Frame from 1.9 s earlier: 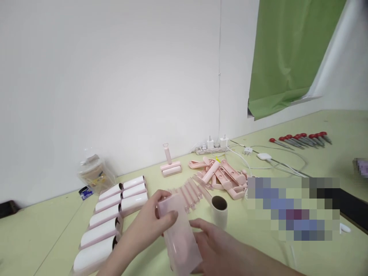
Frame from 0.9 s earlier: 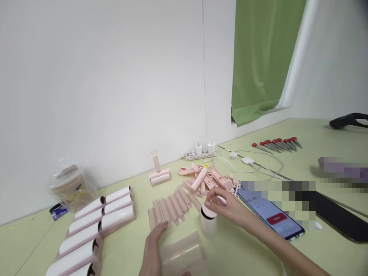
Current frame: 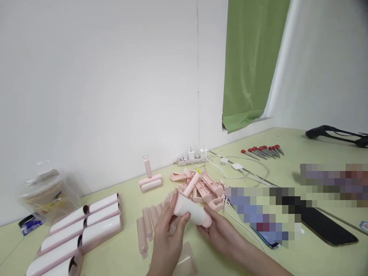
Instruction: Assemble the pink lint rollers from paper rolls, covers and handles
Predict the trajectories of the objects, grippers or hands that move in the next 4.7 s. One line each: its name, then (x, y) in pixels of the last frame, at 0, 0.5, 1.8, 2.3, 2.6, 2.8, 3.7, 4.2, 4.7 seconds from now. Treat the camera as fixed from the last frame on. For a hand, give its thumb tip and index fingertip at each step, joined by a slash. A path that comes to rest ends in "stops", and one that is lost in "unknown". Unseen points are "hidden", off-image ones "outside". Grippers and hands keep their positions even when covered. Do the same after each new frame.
white paper roll: (191, 211) (194, 226) (125, 235) (123, 233) (137, 232) (139, 238) (146, 259) outside outside
round pink end cap: (177, 203) (200, 224) (144, 191) hidden hidden hidden hidden hidden hidden
round pink end cap: (207, 221) hidden (148, 253) (149, 244) (159, 239) hidden hidden hidden hidden
pink roller frame: hidden hidden hidden (183, 175) (178, 215) (164, 226) (167, 250) outside outside
left hand: (186, 213)/(176, 193) (197, 235)/(207, 215) (143, 199)/(152, 205) (139, 196)/(145, 200) (146, 199)/(153, 205) unknown
right hand: (202, 204)/(197, 208) (210, 211)/(191, 205) (170, 177)/(171, 175) (177, 166)/(174, 167) (170, 191)/(166, 198) (162, 200)/(164, 211) (170, 223)/(162, 212) unknown

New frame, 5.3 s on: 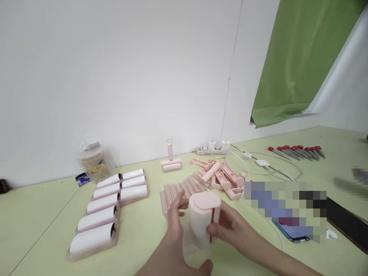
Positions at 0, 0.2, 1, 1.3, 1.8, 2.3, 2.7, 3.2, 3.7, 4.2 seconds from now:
translucent roller cover: (189, 242) (193, 245) (187, 255) (194, 250) (193, 251) stops
white paper roll: (199, 225) (192, 226) (184, 248) (193, 247) (193, 248) stops
round pink end cap: (204, 202) (183, 206) hidden hidden hidden hidden hidden hidden hidden hidden
pink roller frame: (213, 212) (198, 210) (182, 235) (191, 234) (190, 234) (189, 235) (193, 237) stops
translucent pink handle tube: (164, 202) (164, 202) (164, 202) (164, 202) (164, 202) (164, 202) (164, 206) (160, 199) (185, 213) (192, 220)
pink heart-shaped handle cap: hidden hidden hidden hidden hidden hidden hidden (247, 156) (224, 202) (205, 213)
left hand: (202, 253)/(180, 193) (188, 260)/(171, 213) (182, 258)/(176, 225) (181, 259)/(175, 222) unknown
right hand: (208, 225)/(197, 204) (195, 226)/(191, 200) (191, 254)/(176, 223) (230, 175)/(222, 172) (232, 156)/(228, 155) (241, 165)/(234, 164) (238, 173)/(239, 174) (249, 157)/(250, 159) (222, 199)/(223, 209) (190, 224)/(188, 211)

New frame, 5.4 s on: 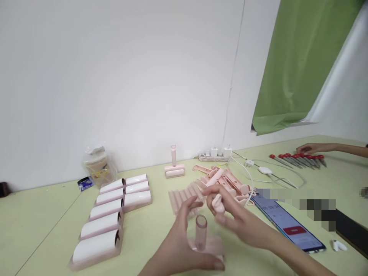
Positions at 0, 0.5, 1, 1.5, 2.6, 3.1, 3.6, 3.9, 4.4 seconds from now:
translucent roller cover: (216, 258) (210, 267) (210, 267) (210, 267) (210, 267) (210, 267) (204, 272) (196, 232) (176, 179)
white paper roll: (201, 260) (201, 260) (201, 260) (201, 260) (201, 260) (201, 260) (203, 267) (196, 228) (175, 177)
pink roller frame: (210, 246) (214, 256) (214, 256) (214, 256) (214, 256) (214, 256) (200, 256) (193, 219) (175, 173)
translucent pink handle tube: (201, 232) (200, 224) (199, 234) (199, 225) hidden (205, 239) (201, 239) (194, 203) (175, 163)
pink heart-shaped handle cap: (218, 204) (202, 209) (201, 211) (200, 212) (205, 217) (204, 222) (200, 222) (193, 188) (174, 153)
left hand: (217, 262)/(196, 199) (213, 230)/(207, 231) (205, 227)/(206, 236) (208, 213)/(202, 219) (198, 213)/(199, 234) (195, 217)/(205, 237) (187, 211)/(211, 243) (162, 190)/(168, 185) (172, 173)/(169, 169)
right hand: (209, 213)/(200, 197) (196, 212)/(198, 221) (194, 218)/(189, 222) (198, 220)/(186, 219) (194, 226)/(182, 239) (202, 235)/(196, 221) outside/(195, 222) (203, 227)/(194, 209) (176, 173)/(175, 168)

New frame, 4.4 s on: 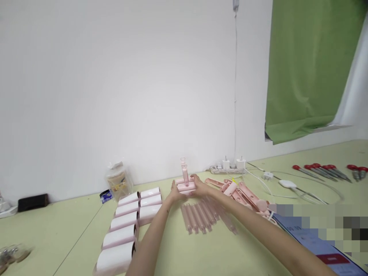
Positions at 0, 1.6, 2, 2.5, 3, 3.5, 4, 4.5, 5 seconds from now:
translucent roller cover: (115, 266) hidden (212, 229) (203, 214) (184, 242) (188, 236) stops
white paper roll: (115, 257) hidden (215, 235) (229, 233) (235, 224) (231, 257) (211, 258) (212, 265) (203, 229)
round pink end cap: hidden hidden hidden (218, 235) (222, 224) (223, 221) (225, 218) (210, 233) (194, 202)
round pink end cap: hidden hidden hidden hidden (226, 227) (229, 223) (233, 218) (228, 238) (235, 228)
right hand: (188, 187)/(187, 181) (214, 266)/(202, 236) (218, 215)/(207, 224) (221, 215)/(217, 221) (226, 208)/(219, 211) (222, 225)/(209, 233) (226, 215)/(219, 207) (222, 237)/(209, 228) (230, 226)/(223, 221)

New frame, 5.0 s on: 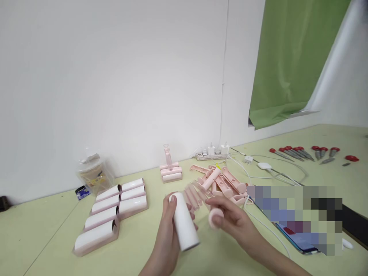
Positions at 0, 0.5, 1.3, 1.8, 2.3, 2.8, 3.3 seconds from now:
white paper roll: (184, 222) (197, 218) (197, 220) (183, 209) (177, 207) (176, 206) hidden
round pink end cap: (216, 219) (205, 236) (204, 236) (189, 232) (181, 229) (184, 227) hidden
pink roller frame: (211, 179) (211, 179) (211, 179) (211, 179) (209, 169) (191, 211) (194, 208)
left hand: (179, 196)/(184, 200) (191, 199)/(201, 208) (187, 198)/(198, 205) (171, 187)/(184, 196) (170, 185)/(180, 193) (166, 185)/(182, 192) unknown
right hand: (211, 218)/(205, 212) (205, 238)/(202, 233) (202, 233)/(193, 211) (207, 201)/(194, 189) (212, 174)/(211, 173) (187, 187)/(186, 198) (190, 185)/(187, 196)

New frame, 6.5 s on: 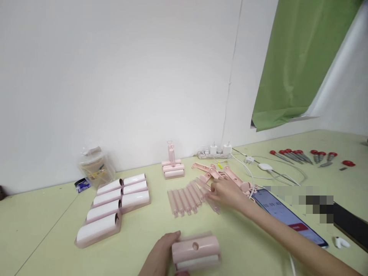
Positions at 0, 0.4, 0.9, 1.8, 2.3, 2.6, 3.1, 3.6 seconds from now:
translucent roller cover: (198, 264) (204, 253) (204, 256) (203, 258) (195, 263) (195, 269) (189, 266) (190, 267)
white paper roll: (198, 261) (204, 250) (204, 253) (201, 253) (193, 258) (194, 260) (189, 262) (192, 260)
pink roller frame: (196, 248) (201, 237) (196, 240) (194, 241) (192, 243) (195, 245) (183, 260) (195, 249)
translucent pink handle tube: (210, 199) (211, 205) (203, 219) (201, 224) (186, 229) (187, 221) (188, 232) (188, 238)
pink heart-shaped handle cap: hidden hidden hidden hidden hidden hidden (222, 187) (187, 217)
left hand: (178, 272)/(178, 234) (191, 264)/(185, 232) (193, 265)/(187, 232) (188, 262)/(184, 230) (191, 252)/(174, 203) (208, 218)/(200, 217) (182, 210)/(197, 228) (173, 206)/(193, 232)
right hand: (209, 193)/(213, 196) (215, 213)/(212, 213) (209, 236)/(205, 232) (204, 248)/(200, 233) (255, 178)/(256, 180) (243, 180)/(249, 181) (219, 190)/(217, 184) (192, 225)/(185, 225)

